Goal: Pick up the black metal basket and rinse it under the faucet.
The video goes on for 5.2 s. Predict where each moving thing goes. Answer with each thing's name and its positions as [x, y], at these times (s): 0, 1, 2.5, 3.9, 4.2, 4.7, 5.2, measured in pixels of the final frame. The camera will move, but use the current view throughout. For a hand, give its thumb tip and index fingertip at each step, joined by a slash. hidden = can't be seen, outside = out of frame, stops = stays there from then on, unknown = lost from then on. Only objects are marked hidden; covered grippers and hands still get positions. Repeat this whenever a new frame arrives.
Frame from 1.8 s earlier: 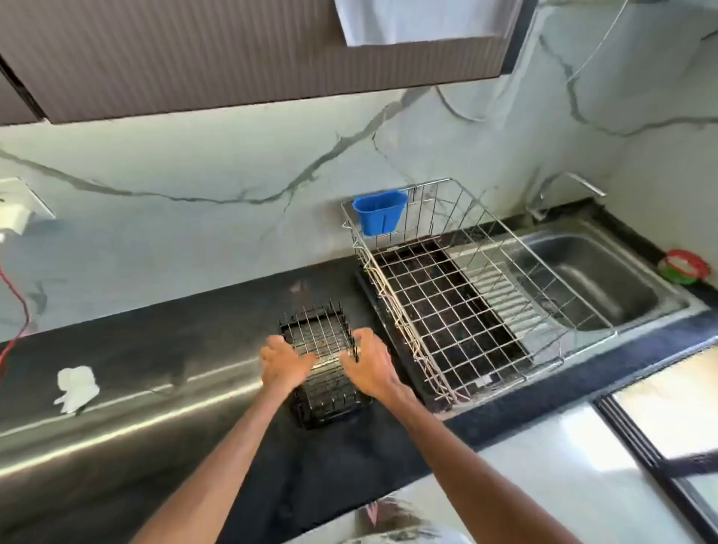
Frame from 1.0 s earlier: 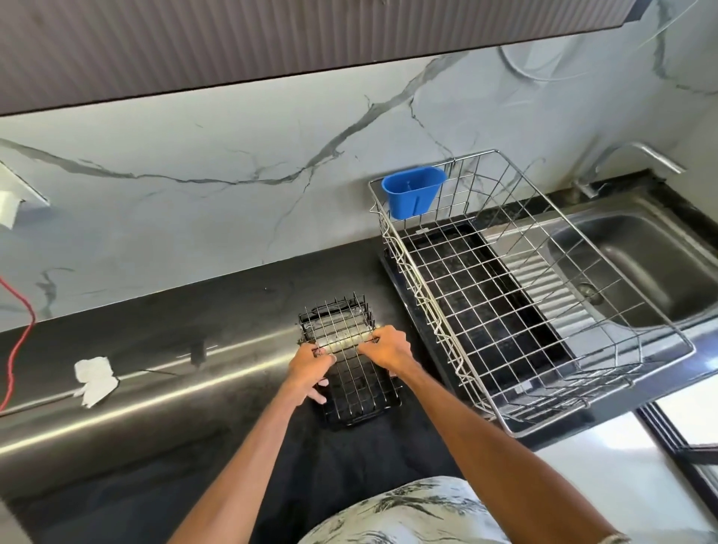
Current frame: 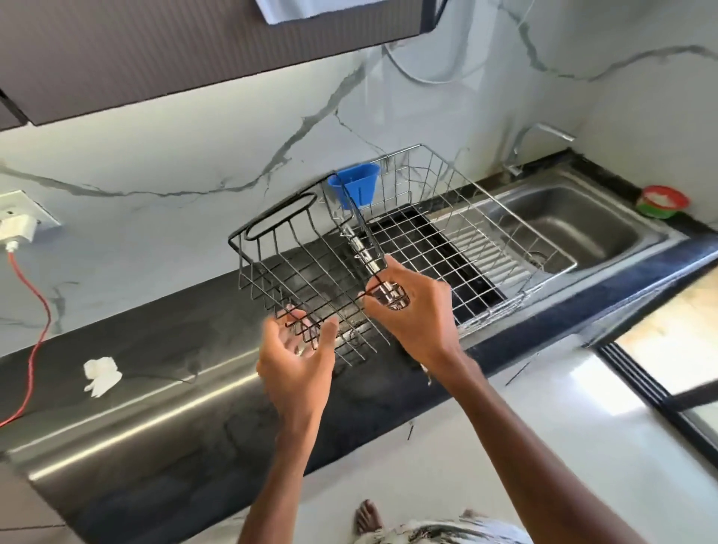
black wire basket: [316, 269] [654, 180] [571, 182] [589, 190] [587, 192] [586, 192] [577, 184]
chrome faucet handle: [513, 169] [513, 169] [513, 169] [533, 146] [540, 146] stops
left hand: [337, 319]/[305, 319] [666, 235]/[604, 227] [599, 198]/[568, 211] [515, 183]/[519, 174] [503, 193]/[509, 173] [549, 171]/[557, 176] [558, 160]/[564, 165]
right hand: [368, 301]/[369, 288] [703, 213]/[713, 191] [601, 193]/[596, 193] [591, 196]/[592, 186] [592, 197]/[591, 189] [604, 196]/[599, 194] [592, 187]/[582, 184]

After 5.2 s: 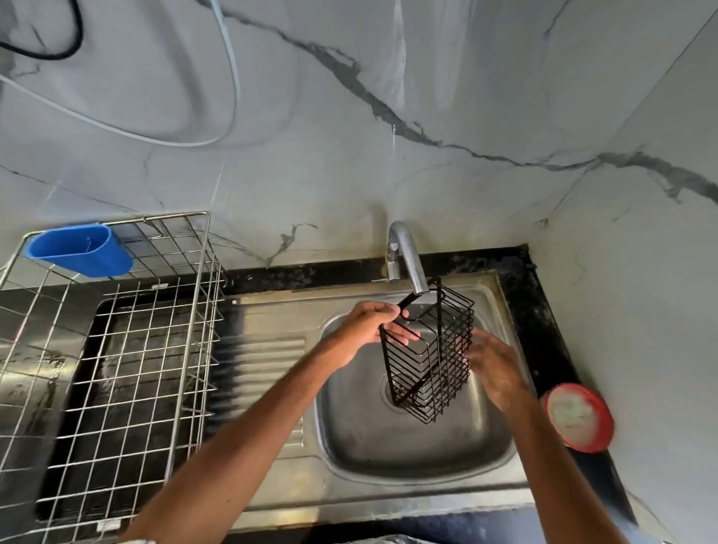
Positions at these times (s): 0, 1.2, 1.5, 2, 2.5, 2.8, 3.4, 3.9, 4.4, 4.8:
black wire basket: [427, 352] [391, 360] [385, 362] [402, 308] [386, 333] [384, 335] [388, 346] [387, 338] [390, 349] [384, 344]
left hand: [397, 311]/[408, 320] [386, 295]/[408, 312] [390, 308]/[411, 316] [383, 300]/[404, 305] [377, 312]/[393, 310] [394, 320]/[397, 310] [390, 348]/[394, 328] [390, 347]/[392, 324] [381, 339]/[388, 323] [366, 340]/[376, 319]
right hand: [465, 358]/[461, 341] [382, 291]/[396, 293] [392, 270]/[399, 296] [363, 347]/[391, 308] [371, 356]/[389, 313] [405, 313]/[414, 298] [365, 301]/[380, 282] [371, 353]/[381, 314] [400, 297]/[391, 306] [392, 329]/[393, 322]

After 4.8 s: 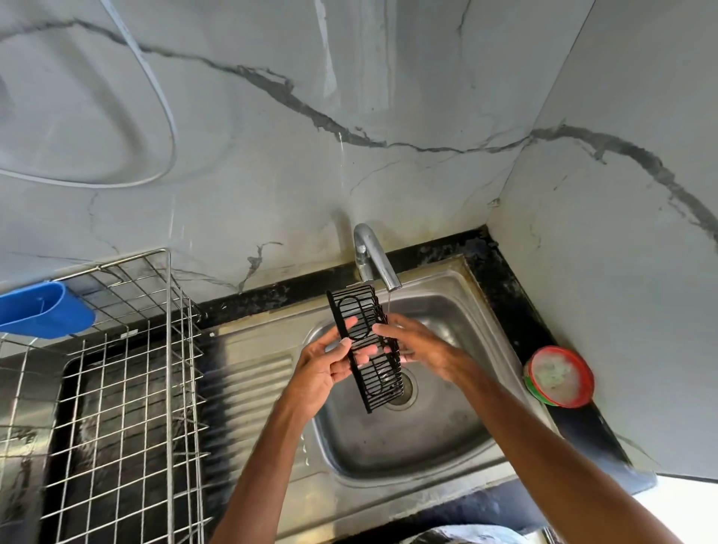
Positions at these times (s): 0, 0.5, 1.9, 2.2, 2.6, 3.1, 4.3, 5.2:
black wire basket: [368, 345] [390, 338] [397, 332] [397, 330] [399, 331] [391, 330] [379, 328] [368, 329]
left hand: [350, 345]/[356, 323] [364, 326]/[355, 332] [380, 317]/[360, 326] [383, 309]/[365, 324] [372, 308]/[349, 327] [367, 301]/[341, 329] [355, 309]/[336, 328] [335, 323]/[327, 345]
right hand: [373, 329]/[373, 322] [371, 342]/[391, 314] [374, 352]/[396, 313] [380, 349]/[398, 313] [363, 316]/[367, 284] [365, 322]/[365, 292] [396, 296]/[409, 278] [339, 334]/[346, 295]

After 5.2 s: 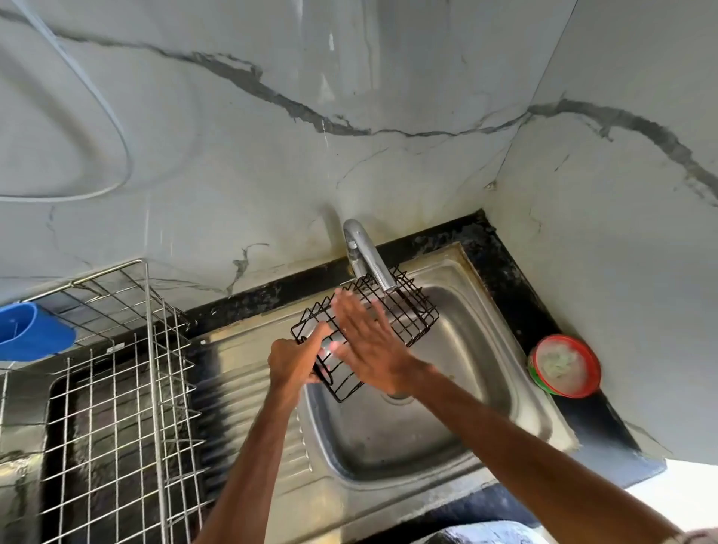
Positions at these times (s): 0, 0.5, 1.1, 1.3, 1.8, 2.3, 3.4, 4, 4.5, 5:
black wire basket: [365, 331] [371, 315] [369, 334] [358, 329] [354, 320] [372, 319] [375, 284] [363, 325] [355, 354] [363, 342]
left hand: [329, 327]/[322, 350] [345, 332]/[333, 337] [343, 361]/[335, 363] [338, 364]/[332, 372] [348, 363]/[350, 369] [346, 365]/[353, 369] [341, 307]/[333, 309] [334, 330]/[313, 331] [341, 357]/[303, 341] [341, 380]/[313, 323]
right hand: [333, 342]/[338, 297] [371, 298]/[393, 264] [385, 282]/[408, 249] [337, 321]/[357, 276] [352, 304]/[368, 263] [361, 383]/[375, 329] [369, 322]/[393, 279] [409, 311]/[430, 278] [413, 319]/[417, 332] [396, 320]/[416, 326]

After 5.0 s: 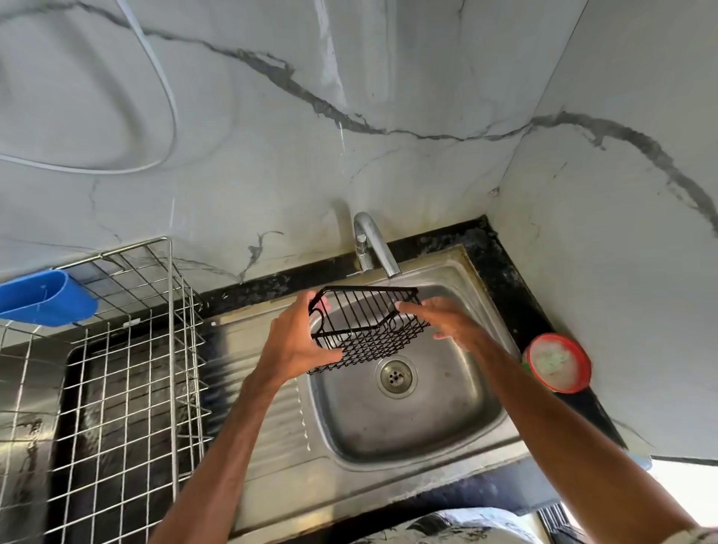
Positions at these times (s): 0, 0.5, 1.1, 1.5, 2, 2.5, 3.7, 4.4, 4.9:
black wire basket: [367, 325] [373, 326] [375, 329] [382, 334] [377, 333] [391, 326] [389, 311] [385, 315] [374, 314]
left hand: [345, 355]/[322, 303] [345, 352]/[337, 290] [355, 320]/[332, 311] [362, 321]/[336, 326] [369, 319]/[351, 330] [373, 302]/[363, 323] [390, 278]/[348, 307] [376, 291]/[353, 318] [365, 287]/[343, 320]
right hand: [398, 307]/[417, 316] [396, 339]/[416, 333] [411, 334]/[432, 331] [416, 325]/[442, 313] [380, 297]/[387, 283] [381, 302]/[387, 280] [384, 289]/[383, 275] [379, 309]/[381, 281] [372, 314]/[372, 283]

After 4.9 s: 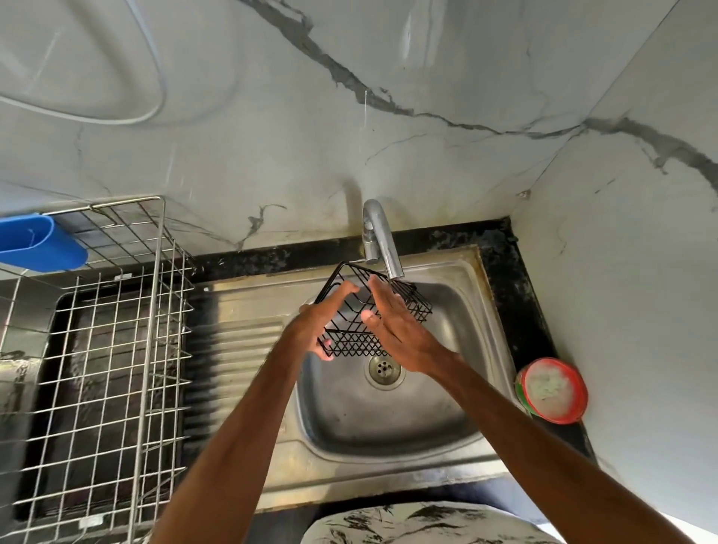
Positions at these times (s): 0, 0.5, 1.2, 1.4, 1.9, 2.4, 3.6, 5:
black wire basket: [369, 312] [365, 314] [346, 319] [345, 316] [345, 331] [350, 334] [357, 330] [360, 330]
left hand: [363, 284]/[337, 311] [353, 288]/[333, 314] [328, 302]/[324, 331] [330, 300]/[324, 330] [329, 317]/[317, 344] [339, 315]/[319, 341] [347, 320]/[327, 337] [297, 334]/[300, 347]
right hand: [366, 314]/[373, 279] [371, 307]/[379, 280] [365, 310]/[362, 281] [373, 312]/[367, 280] [392, 299]/[395, 282] [380, 297]/[391, 297] [352, 310]/[362, 283] [390, 295]/[404, 299]

